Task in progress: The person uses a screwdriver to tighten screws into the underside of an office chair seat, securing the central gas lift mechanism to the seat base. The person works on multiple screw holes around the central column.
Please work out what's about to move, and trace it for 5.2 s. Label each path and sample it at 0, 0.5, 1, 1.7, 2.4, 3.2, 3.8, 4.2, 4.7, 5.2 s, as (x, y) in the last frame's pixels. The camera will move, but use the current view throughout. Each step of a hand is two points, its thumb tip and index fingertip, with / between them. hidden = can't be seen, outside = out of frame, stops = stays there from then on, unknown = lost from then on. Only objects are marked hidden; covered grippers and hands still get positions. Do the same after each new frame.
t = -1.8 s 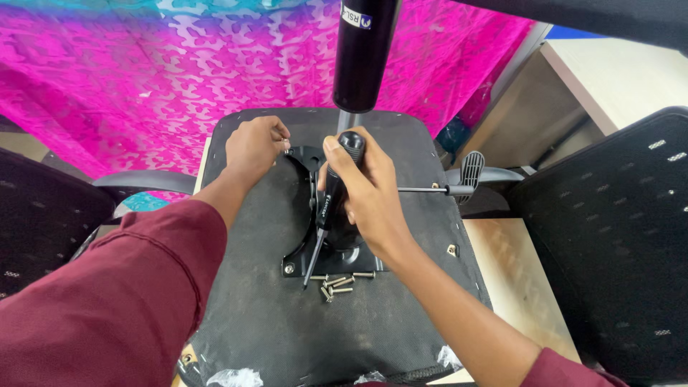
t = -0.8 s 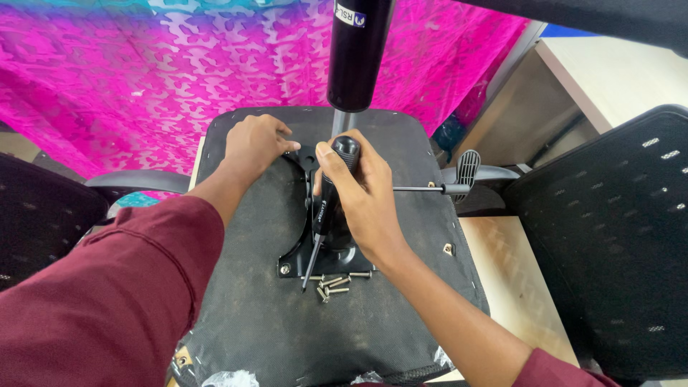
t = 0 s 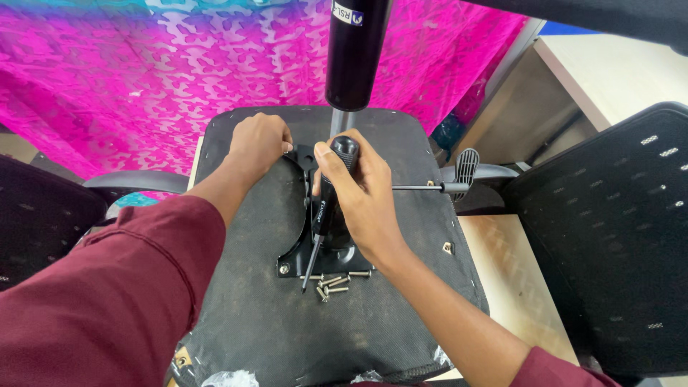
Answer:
black-handled screwdriver: (326, 207) (326, 208) (327, 208) (327, 207) (327, 208) (329, 208) (323, 164) (281, 159) (213, 120) (250, 106)
left hand: (290, 146)/(287, 143) (290, 149)/(282, 145) (288, 149)/(277, 147) (285, 152)/(299, 147) (293, 144)/(282, 131) (285, 149)/(302, 141) (319, 168)/(316, 131) (300, 167)/(280, 119) (212, 103)/(144, 76) (255, 95)/(212, 60)
right hand: (319, 148)/(326, 165) (320, 150)/(327, 165) (320, 148)/(327, 165) (322, 149)/(329, 165) (322, 149)/(327, 165) (324, 148)/(329, 165) (324, 136)/(324, 140) (300, 138)/(299, 122) (297, 142)/(293, 168) (298, 143)/(298, 178)

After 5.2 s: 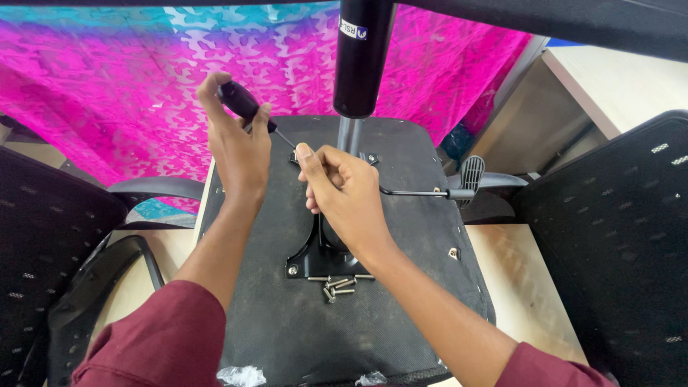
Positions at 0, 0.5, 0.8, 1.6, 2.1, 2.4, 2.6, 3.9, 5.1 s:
black-handled screwdriver: (259, 117) (269, 105) (288, 99) stops
left hand: (264, 107)/(225, 75) (275, 88)/(248, 44) (297, 70)/(286, 43) (292, 52)/(286, 23) (304, 62)/(288, 42) (288, 48)/(290, 31) (290, 59)/(289, 41) (288, 48)/(290, 29) (281, 51)/(276, 16)

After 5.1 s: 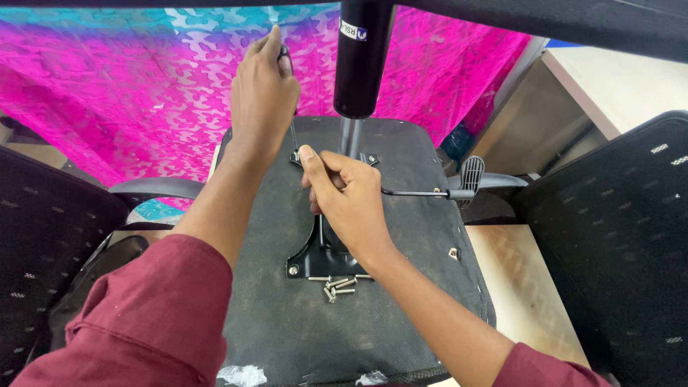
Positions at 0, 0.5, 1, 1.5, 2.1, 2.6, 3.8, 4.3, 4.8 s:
left hand: (281, 52)/(275, 17) (298, 62)/(286, 43) (289, 56)/(281, 23) (308, 61)/(288, 35) (291, 59)/(282, 25) (292, 50)/(290, 33) (305, 62)/(293, 44) (300, 60)/(297, 45) (295, 54)/(293, 31)

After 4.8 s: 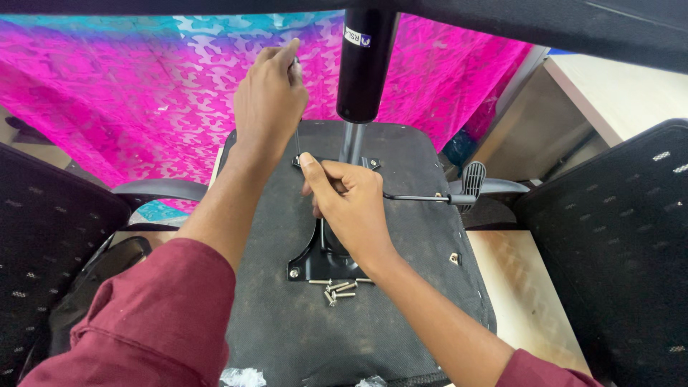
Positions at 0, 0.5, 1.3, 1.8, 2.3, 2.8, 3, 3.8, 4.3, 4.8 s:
left hand: (299, 59)/(297, 36) (309, 73)/(289, 48) (303, 74)/(297, 54) (299, 67)/(295, 37) (296, 60)/(295, 37) (302, 73)/(293, 53) (293, 63)/(295, 38) (292, 59)/(292, 39) (305, 69)/(292, 47) (297, 70)/(289, 53)

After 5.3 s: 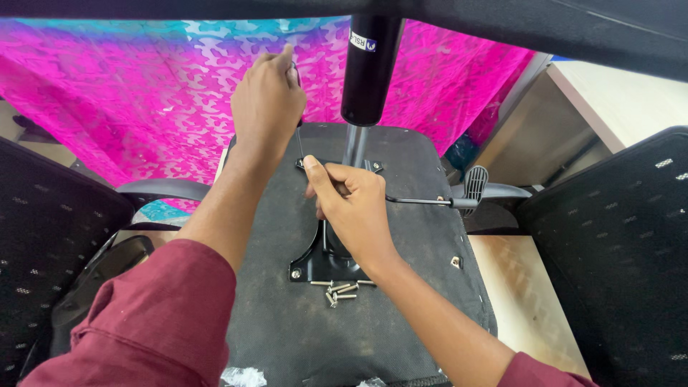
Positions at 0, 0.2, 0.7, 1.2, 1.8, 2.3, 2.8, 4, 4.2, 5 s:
left hand: (296, 62)/(293, 39) (303, 73)/(293, 56) (301, 70)/(293, 36) (301, 62)/(302, 42) (304, 71)/(298, 53) (300, 62)/(301, 44) (312, 77)/(303, 62) (309, 75)/(298, 50) (315, 79)/(301, 54) (303, 78)/(294, 58)

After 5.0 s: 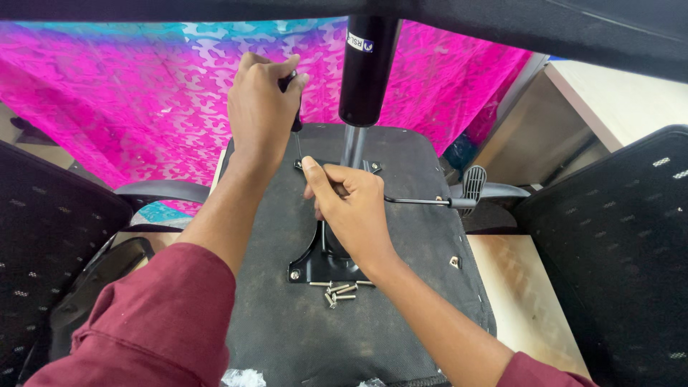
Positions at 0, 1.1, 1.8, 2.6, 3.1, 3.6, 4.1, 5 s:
left hand: (300, 81)/(290, 61) (304, 77)/(289, 57) (294, 71)/(291, 49) (293, 68)/(296, 51) (306, 77)/(296, 58) (300, 79)/(296, 63) stops

